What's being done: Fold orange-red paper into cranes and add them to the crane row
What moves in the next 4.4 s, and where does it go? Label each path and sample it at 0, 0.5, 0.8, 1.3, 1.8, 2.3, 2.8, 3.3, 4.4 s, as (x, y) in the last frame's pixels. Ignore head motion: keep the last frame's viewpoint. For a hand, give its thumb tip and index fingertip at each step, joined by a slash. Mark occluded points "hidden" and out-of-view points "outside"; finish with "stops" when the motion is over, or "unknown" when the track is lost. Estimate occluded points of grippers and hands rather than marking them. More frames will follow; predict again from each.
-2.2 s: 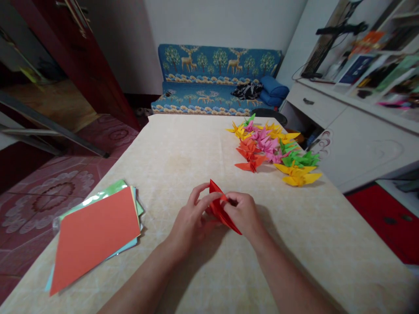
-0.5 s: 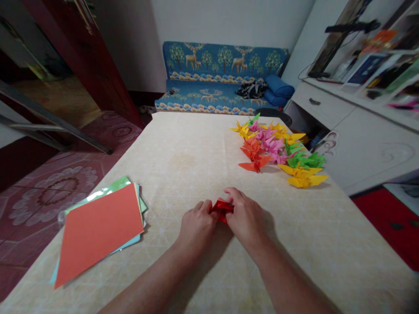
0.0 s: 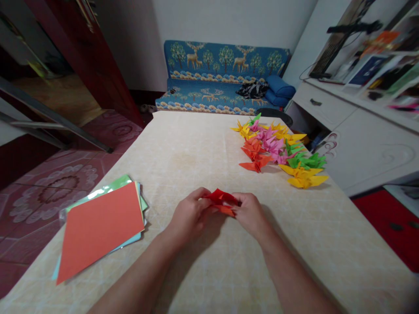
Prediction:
folded orange-red paper: (223, 201) (218, 199) (217, 201) (213, 199) (213, 202) (221, 206) (212, 197) (203, 191) (207, 192)
left hand: (213, 207)/(220, 206) (216, 202)/(211, 213) (216, 203)/(214, 216) (222, 215)/(218, 215) (214, 199)/(211, 205) (219, 209)/(218, 217) (211, 200)/(213, 209) (214, 201)/(214, 197) (213, 203)/(219, 211)
right hand: (226, 204)/(223, 208) (224, 202)/(221, 189) (218, 213)/(216, 208) (220, 203)/(222, 212) (219, 203)/(220, 208) (222, 197)/(226, 203) (230, 198)/(225, 185) (217, 203)/(213, 190) (217, 202)/(215, 218)

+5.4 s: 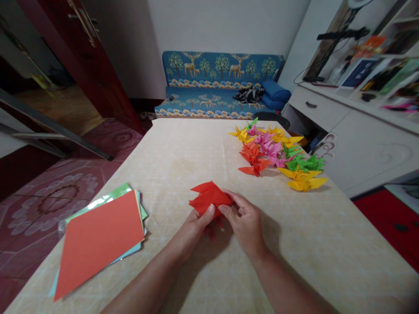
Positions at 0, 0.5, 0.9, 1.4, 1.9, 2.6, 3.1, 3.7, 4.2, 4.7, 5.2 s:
folded orange-red paper: (210, 198) (206, 197) (205, 195) (209, 203) (212, 223) (225, 204) (219, 206) (224, 203) (220, 222) (221, 199) (219, 204)
left hand: (214, 205)/(224, 211) (215, 206)/(218, 211) (209, 205)/(210, 203) (209, 203)/(198, 186) (215, 208)/(213, 208) (219, 211)/(219, 216) (203, 201)/(203, 208) (194, 192)/(193, 202) (208, 201)/(212, 207) (208, 198)/(209, 201) (217, 205)/(215, 211)
right hand: (220, 205)/(222, 191) (221, 205)/(222, 194) (218, 206)/(218, 208) (216, 209)/(213, 206) (216, 209)/(216, 212) (235, 196)/(234, 197) (228, 198)/(228, 201) (234, 194)/(234, 196) (224, 202)/(220, 204) (224, 201)/(226, 191) (228, 198)/(230, 207)

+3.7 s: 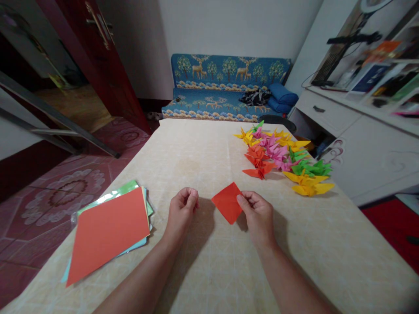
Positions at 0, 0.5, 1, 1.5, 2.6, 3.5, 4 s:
folded orange-red paper: (228, 203) (224, 221) (226, 199) (223, 204) (224, 204) (223, 208) (216, 206)
left hand: (199, 191)/(198, 201) (213, 201)/(216, 207) (213, 198)/(214, 201) (221, 204)/(219, 210) (231, 246)/(231, 231) (217, 237)/(222, 221) (216, 236)/(220, 219)
right hand: (238, 195)/(238, 197) (228, 203)/(224, 204) (229, 201)/(231, 192) (233, 199)/(234, 208) (213, 215)/(207, 196) (209, 168)/(216, 156) (204, 200)/(212, 176)

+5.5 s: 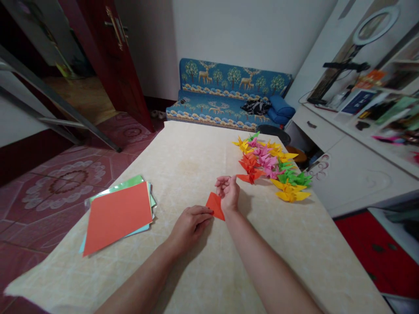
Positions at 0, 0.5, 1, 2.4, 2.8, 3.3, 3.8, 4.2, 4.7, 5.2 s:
folded orange-red paper: (216, 206) (215, 206) (224, 213) (223, 211) (224, 194) (224, 195) (223, 195) (223, 194) (222, 193) (219, 207)
left hand: (209, 220)/(217, 218) (208, 218)/(215, 218) (205, 213)/(210, 215) (213, 221)/(219, 220) (220, 216)/(225, 205) (217, 216)/(221, 205) (217, 215)/(221, 206) (211, 206)/(218, 203) (208, 202)/(215, 202) (207, 211)/(218, 204)
right hand: (235, 175)/(220, 180) (216, 169)/(207, 181) (236, 182)/(232, 185) (223, 205)/(227, 206) (227, 191)/(228, 182) (207, 191)/(205, 177) (214, 166)/(213, 160) (229, 210)/(226, 196) (227, 206)/(221, 195) (233, 211)/(222, 209)

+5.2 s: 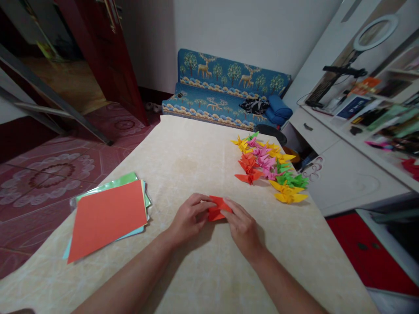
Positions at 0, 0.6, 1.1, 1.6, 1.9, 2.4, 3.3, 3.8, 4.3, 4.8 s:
left hand: (206, 213)/(218, 206) (218, 223)/(220, 220) (221, 225)/(222, 225) (216, 220)/(219, 221) (216, 219)/(218, 222) (215, 218)/(218, 219) (216, 213)/(215, 216) (220, 218)/(219, 218) (217, 221)/(220, 215) (213, 215)/(214, 218)
right hand: (232, 213)/(221, 211) (238, 221)/(232, 217) (237, 220)/(230, 220) (235, 220)/(231, 217) (234, 221)/(231, 221) (231, 223)/(231, 225) (234, 222)/(233, 225) (229, 222)/(233, 226) stops

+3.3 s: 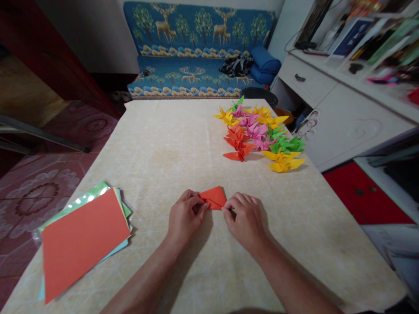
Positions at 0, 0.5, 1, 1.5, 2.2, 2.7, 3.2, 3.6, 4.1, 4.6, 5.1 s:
left hand: (207, 204)/(207, 206) (210, 210)/(210, 208) (208, 212)/(211, 204) (204, 206)/(206, 209) (206, 205)/(204, 211) (206, 205)/(204, 210) (202, 206)/(210, 204) (206, 207)/(211, 205) (202, 206)/(209, 204) (209, 216)/(217, 210) (208, 212)/(214, 210)
right hand: (228, 208)/(227, 211) (223, 209)/(228, 212) (221, 210)/(228, 212) (224, 208)/(228, 211) (225, 206)/(228, 210) (227, 206)/(229, 210) (236, 209)/(230, 204) (215, 197)/(212, 183) (217, 197)/(220, 201) (230, 205)/(228, 198) (227, 212)/(221, 206)

